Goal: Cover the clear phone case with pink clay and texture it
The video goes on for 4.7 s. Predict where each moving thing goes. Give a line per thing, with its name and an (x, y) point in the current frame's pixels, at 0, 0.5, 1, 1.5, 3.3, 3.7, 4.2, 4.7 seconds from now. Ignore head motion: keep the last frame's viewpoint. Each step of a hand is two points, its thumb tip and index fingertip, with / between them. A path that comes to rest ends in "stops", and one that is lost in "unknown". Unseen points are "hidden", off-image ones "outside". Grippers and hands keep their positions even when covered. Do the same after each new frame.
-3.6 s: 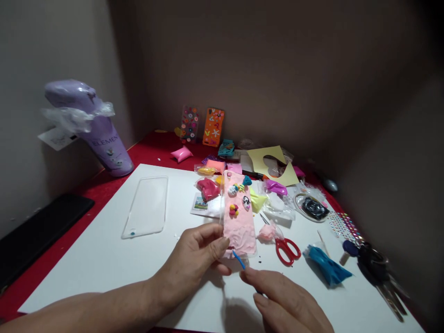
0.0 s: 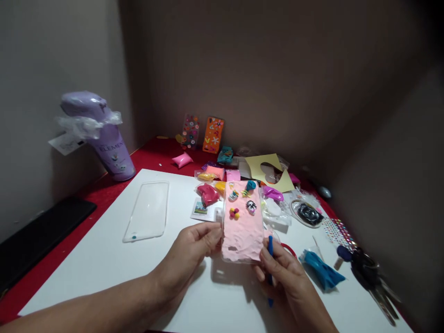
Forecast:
phone case covered in pink clay with charms: (242, 221) (243, 221) (237, 223) (239, 232) (233, 229) (235, 229) (237, 232) (236, 233)
blue plastic sculpting tool: (271, 270) (270, 272) (268, 275) (269, 275) (267, 309) (264, 311) (268, 310) (273, 301)
left hand: (225, 228)/(232, 237) (221, 230)/(229, 229) (240, 291)/(269, 263) (239, 283)/(268, 258) (223, 225)/(229, 234) (228, 231)/(235, 231) (232, 237)/(240, 233) (230, 238)/(239, 230)
right hand: (260, 246)/(260, 255) (258, 244)/(258, 254) (253, 252)/(250, 258) (256, 251)/(251, 258) (256, 308)/(246, 293) (250, 305)/(241, 291) (249, 301)/(242, 286) (258, 295)/(249, 286)

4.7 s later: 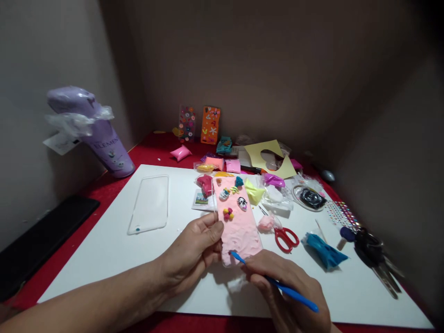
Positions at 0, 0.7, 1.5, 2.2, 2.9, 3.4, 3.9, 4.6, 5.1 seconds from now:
blue plastic sculpting tool: (273, 281) (269, 282) (273, 272) (277, 268) (278, 279) (281, 297) (278, 298) (280, 300) (254, 310)
left hand: (230, 225)/(239, 217) (232, 225)/(242, 219) (233, 226)/(243, 219) (234, 225)/(242, 224) (235, 226)/(243, 230) (234, 227)/(234, 238) (233, 226)/(229, 241) (233, 230)/(228, 245) (232, 223)/(228, 237)
right hand: (259, 277)/(249, 268) (255, 277)/(245, 273) (258, 270)/(250, 261) (262, 266)/(257, 260) (262, 276)/(251, 272) (260, 282)/(249, 279) (261, 288)/(251, 286) (263, 289)/(253, 287) (244, 322)/(247, 308)

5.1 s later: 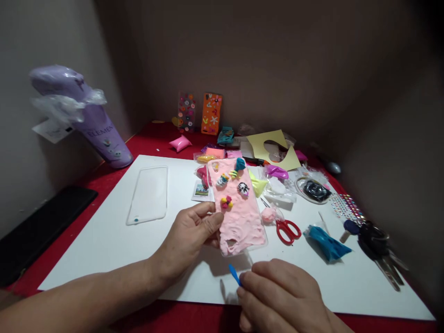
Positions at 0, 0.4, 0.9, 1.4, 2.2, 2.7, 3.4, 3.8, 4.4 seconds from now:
blue plastic sculpting tool: (254, 303) (268, 298) (263, 299) (260, 299) (262, 301) (257, 299) (261, 297) (260, 299) (265, 300)
right hand: (243, 316)/(246, 301) (253, 287)/(249, 278) (251, 293)/(247, 286) (242, 289)/(241, 281) (246, 295)/(245, 290) (245, 299)/(243, 289) (249, 293)/(244, 284) (248, 299)/(243, 289) (252, 296)/(250, 287)

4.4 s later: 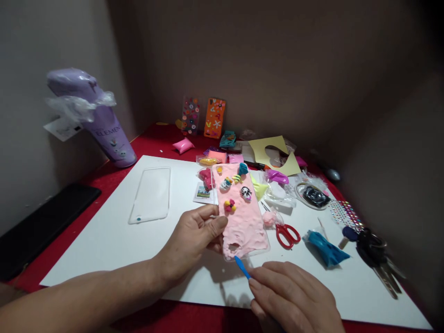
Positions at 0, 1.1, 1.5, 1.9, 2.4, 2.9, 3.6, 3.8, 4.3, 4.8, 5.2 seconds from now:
phone case covered in pink clay with charms: (240, 210) (241, 213) (241, 213) (242, 215) stops
blue plastic sculpting tool: (266, 300) (273, 295) (272, 298) (271, 300) (271, 301) (281, 301) (281, 301) (281, 301) (276, 300) (292, 300) (294, 299)
left hand: (233, 217)/(230, 228) (239, 222)/(231, 237) (237, 225)/(233, 237) (237, 226)/(232, 238) (237, 226)/(227, 240) (238, 230)/(233, 244) (237, 229)/(234, 242) (238, 229)/(231, 243) (240, 229)/(237, 241) stops
right hand: (253, 296)/(251, 287) (261, 286)/(253, 278) (260, 294)/(254, 286) (258, 288)/(252, 284) (258, 290)/(254, 288) (261, 285)/(251, 285) (263, 288)/(254, 289) (263, 284)/(254, 285) (259, 290)/(250, 288) (268, 284)/(259, 284) (268, 280)/(261, 280)

